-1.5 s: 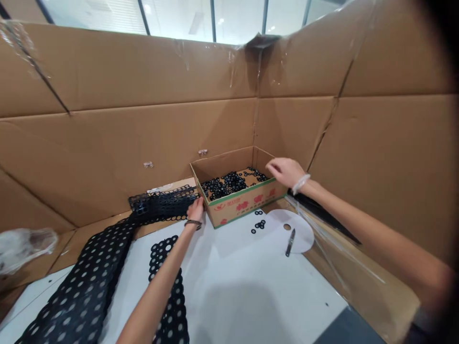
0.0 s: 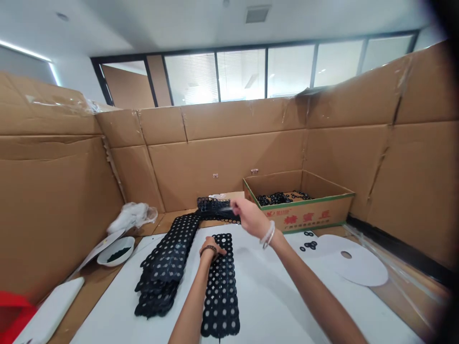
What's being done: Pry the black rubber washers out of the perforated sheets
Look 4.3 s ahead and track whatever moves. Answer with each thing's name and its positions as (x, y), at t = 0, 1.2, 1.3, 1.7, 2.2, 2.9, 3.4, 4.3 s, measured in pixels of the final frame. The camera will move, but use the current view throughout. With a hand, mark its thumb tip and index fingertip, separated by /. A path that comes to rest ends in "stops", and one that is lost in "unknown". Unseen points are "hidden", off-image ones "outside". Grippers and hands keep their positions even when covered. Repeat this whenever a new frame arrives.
black perforated rubber washer sheet: (221, 285) (224, 288) (223, 289) (224, 287) (226, 286) (226, 286) (224, 285) (230, 253)
metal tweezers: (226, 209) (227, 233) (227, 234) (225, 231) hidden hidden hidden (245, 205)
right hand: (232, 210)/(227, 213) (227, 236)/(230, 231) (226, 237)/(229, 233) (224, 235)/(226, 231) (236, 216)/(237, 217) (227, 219)/(228, 217) (225, 246)/(226, 240) (234, 223)/(229, 212)

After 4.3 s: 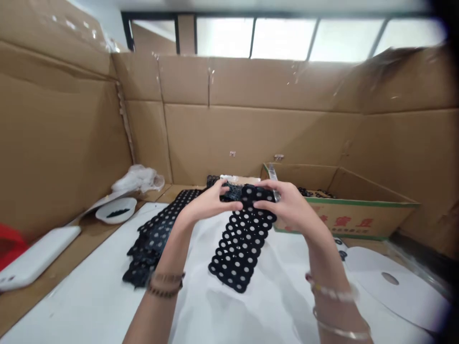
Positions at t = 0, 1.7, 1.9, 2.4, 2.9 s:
black perforated rubber washer sheet: (242, 237) (254, 229) (247, 222) (242, 220) (231, 226)
metal tweezers: (273, 182) hidden hidden (339, 223) (304, 213)
left hand: (242, 206)/(233, 181) (251, 220)/(251, 208) (251, 198)/(238, 193) (243, 186)/(234, 187) (237, 181)/(228, 179)

